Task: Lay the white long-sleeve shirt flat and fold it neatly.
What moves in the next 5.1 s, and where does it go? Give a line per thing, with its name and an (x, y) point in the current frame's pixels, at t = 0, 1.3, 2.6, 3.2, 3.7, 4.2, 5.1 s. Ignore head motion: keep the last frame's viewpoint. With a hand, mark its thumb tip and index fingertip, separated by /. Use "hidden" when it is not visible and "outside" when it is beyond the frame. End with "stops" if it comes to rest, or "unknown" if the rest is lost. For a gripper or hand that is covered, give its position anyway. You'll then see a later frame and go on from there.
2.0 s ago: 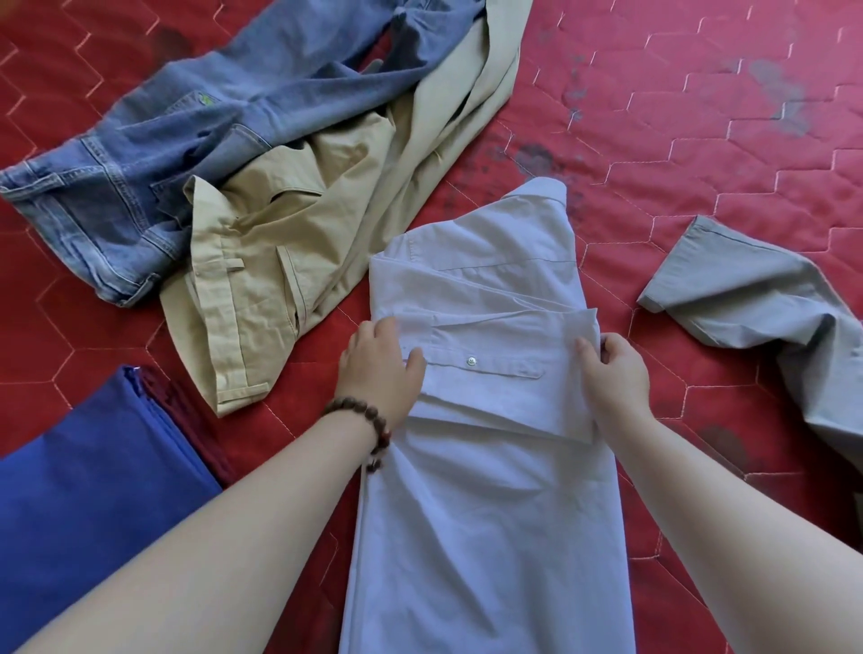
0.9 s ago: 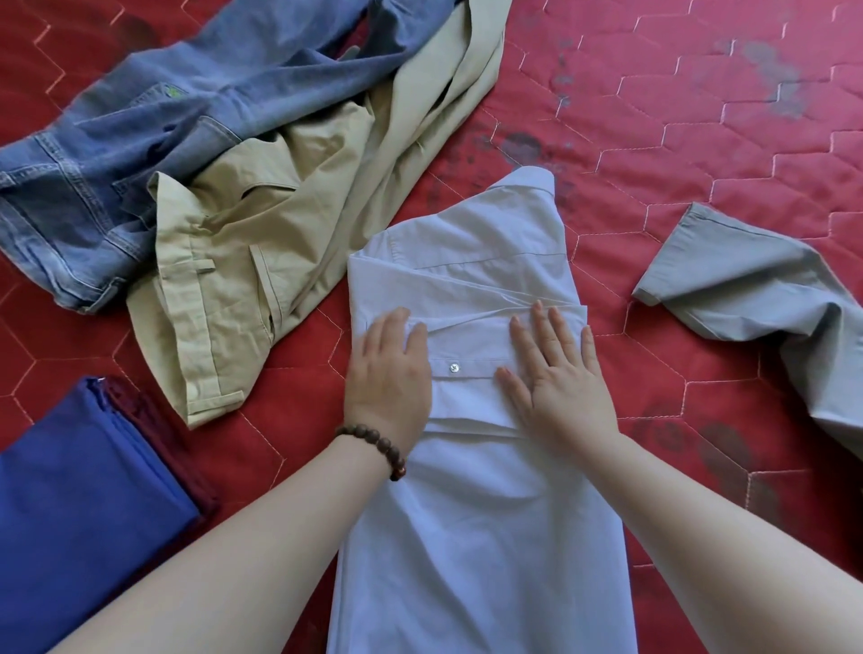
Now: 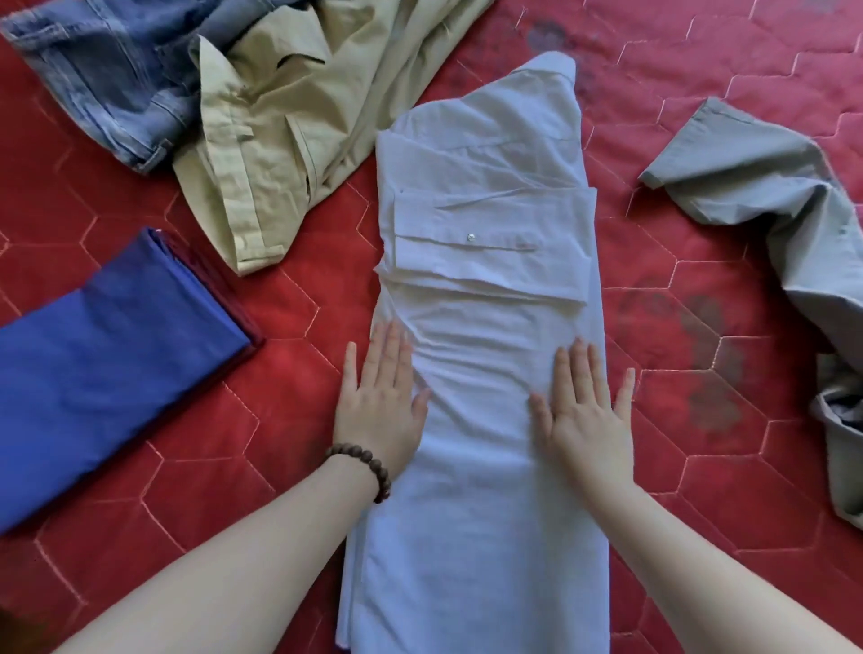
white long-sleeve shirt: (483, 364) (484, 475) (464, 374) (460, 342) (460, 329) (464, 332) (459, 319)
left hand: (427, 389)/(405, 340) (380, 581)/(354, 600) (359, 308)/(365, 320) (351, 228)/(354, 235) (439, 258)/(435, 221) (397, 269)/(373, 217) (443, 412)/(431, 351)
right hand: (537, 393)/(564, 351) (624, 618)/(592, 614) (535, 300)/(534, 300) (527, 221)/(529, 219) (469, 238)/(476, 208) (537, 249)/(566, 215) (450, 409)/(452, 363)

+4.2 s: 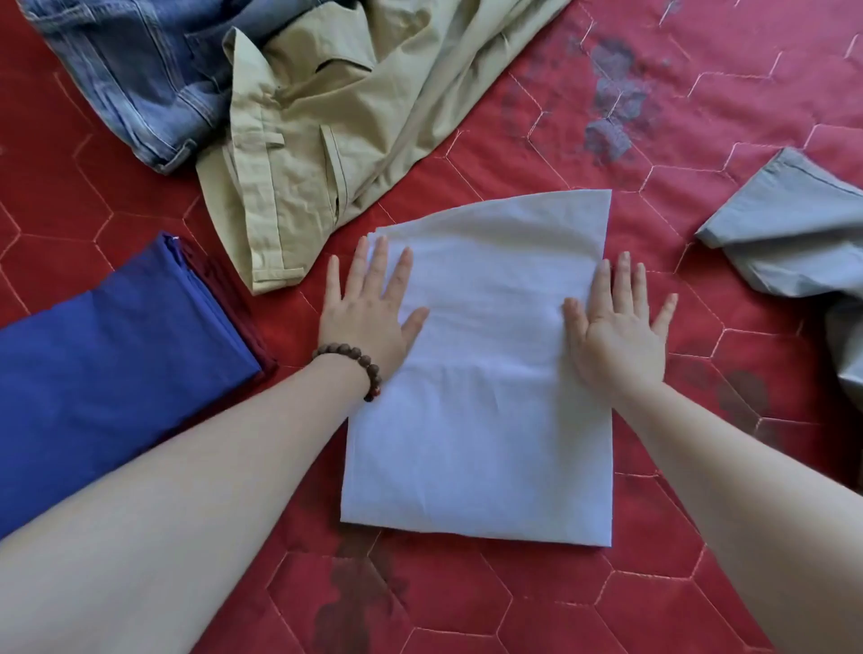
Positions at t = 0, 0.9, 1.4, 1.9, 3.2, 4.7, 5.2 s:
white long-sleeve shirt: (485, 378) (483, 366) (483, 366) (488, 365) (812, 147) (511, 404) (508, 413)
left hand: (422, 304)/(403, 244) (455, 462)/(449, 396) (459, 483)/(434, 415) (567, 407)/(633, 368) (638, 126)/(656, 129) (428, 364)/(429, 310) (439, 322)/(442, 279)
right hand: (575, 298)/(611, 262) (462, 459)/(469, 409) (542, 450)/(560, 397) (590, 429)/(645, 410) outside (582, 371)/(592, 323) (591, 415)/(612, 366)

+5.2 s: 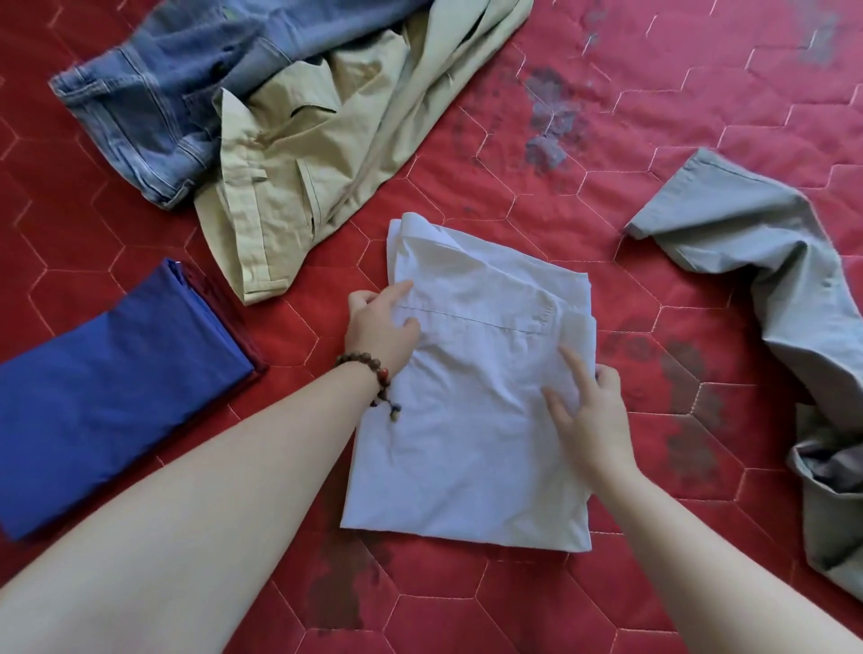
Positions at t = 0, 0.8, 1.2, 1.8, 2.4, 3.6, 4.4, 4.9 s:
white long-sleeve shirt: (472, 391) (476, 390) (477, 396) (475, 390) (468, 385) (477, 385) (476, 343) (478, 339)
left hand: (406, 316)/(407, 279) (378, 255)/(390, 239) (397, 226)/(384, 223) (395, 248)/(386, 269) (449, 338)/(451, 290) (387, 410)/(421, 390) (373, 331)/(372, 352) (368, 311)/(357, 334)
right hand: (545, 388)/(559, 343) (576, 326)/(582, 300) (534, 308)/(556, 296) (539, 294)/(547, 295) (482, 363)/(496, 321) (581, 447)/(534, 434) (571, 357)/(570, 386) (571, 354)/(587, 366)

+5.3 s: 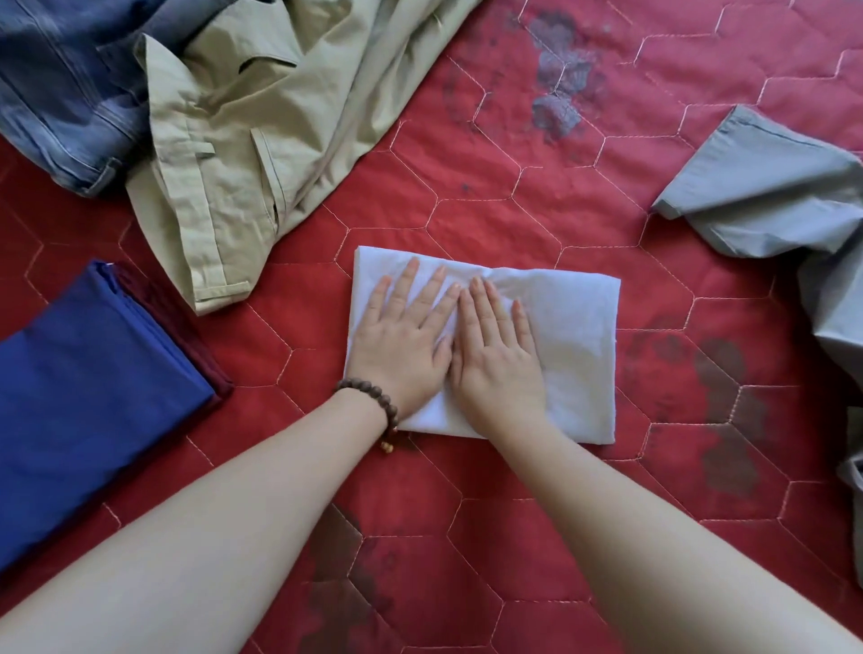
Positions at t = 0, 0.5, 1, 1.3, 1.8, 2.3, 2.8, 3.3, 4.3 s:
white long-sleeve shirt: (485, 348) (475, 351) (483, 346) (481, 390) (239, 419) (139, 397) (159, 392) (150, 402) (99, 442)
folded blue and maroon clothes: (94, 398) (94, 398) (94, 398) (94, 398) (94, 398) (94, 398) (94, 398) (94, 398) outside
left hand: (444, 331)/(448, 283) (435, 337)/(427, 270) (415, 324)/(401, 270) (402, 366)/(390, 319) (46, 488)/outside outside (1, 455)/outside outside outside
right hand: (459, 335)/(470, 288) (516, 341)/(535, 296) (540, 347)/(578, 307) (553, 382)/(559, 347) (236, 390)/(216, 342) (109, 351)/(108, 303) (19, 438)/(1, 387) (72, 376)/(68, 321) (21, 423)/(24, 355)

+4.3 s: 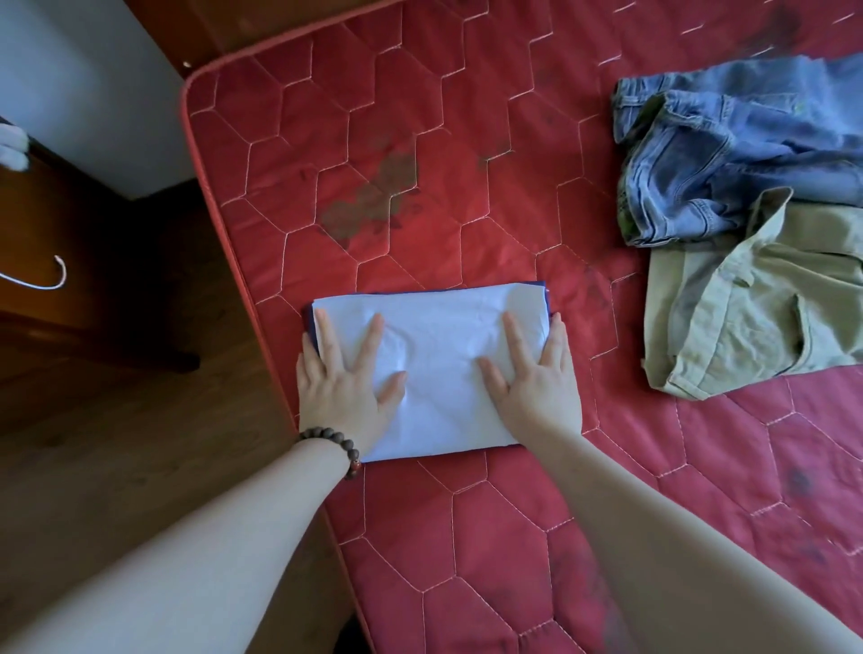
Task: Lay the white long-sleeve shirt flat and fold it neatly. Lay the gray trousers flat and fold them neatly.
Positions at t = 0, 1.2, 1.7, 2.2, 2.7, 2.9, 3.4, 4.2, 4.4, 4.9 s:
white long-sleeve shirt: (434, 371) (451, 330) (451, 330) (451, 330) (451, 330) (451, 330) (451, 330) (451, 330) (451, 330) hidden
folded blue and maroon clothes: (310, 330) (490, 413) (490, 413) (490, 413) (490, 413) (490, 413) (490, 413) (490, 413) hidden hidden

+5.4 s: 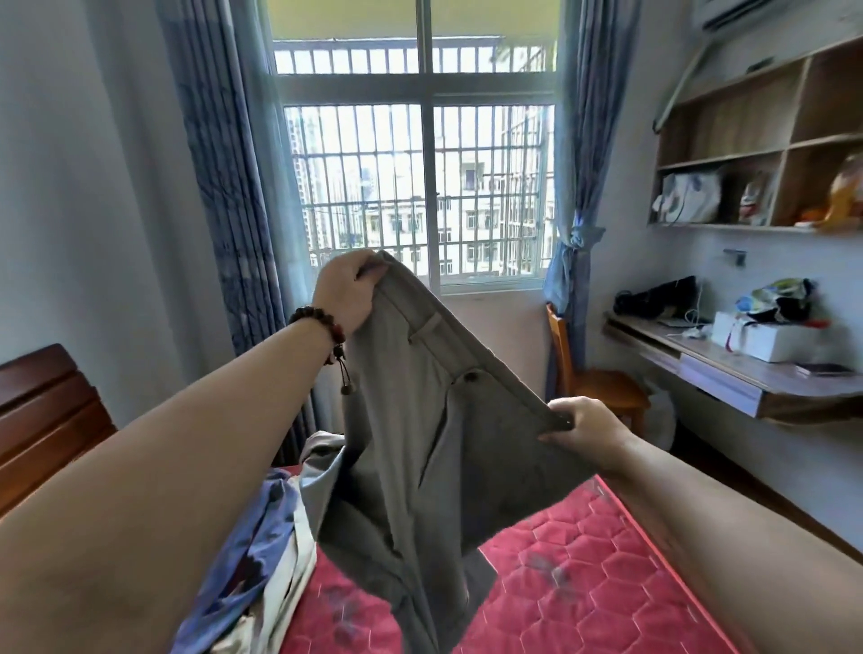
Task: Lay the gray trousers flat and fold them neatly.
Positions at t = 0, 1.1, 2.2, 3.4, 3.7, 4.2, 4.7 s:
gray trousers: (431, 452) (462, 410) (472, 479) (459, 446) (471, 443) (495, 451) (483, 442)
left hand: (381, 263)/(390, 271) (313, 271)/(320, 269) (448, 326)/(457, 328) (407, 327)/(400, 315) (406, 317)/(416, 316) (429, 336)/(438, 335) (431, 304)/(435, 294)
right hand: (542, 443)/(538, 433) (619, 255)/(618, 258) (483, 325)/(483, 330) (480, 318)/(516, 319) (485, 322)/(508, 319) (513, 311)/(535, 312) (525, 316)/(554, 231)

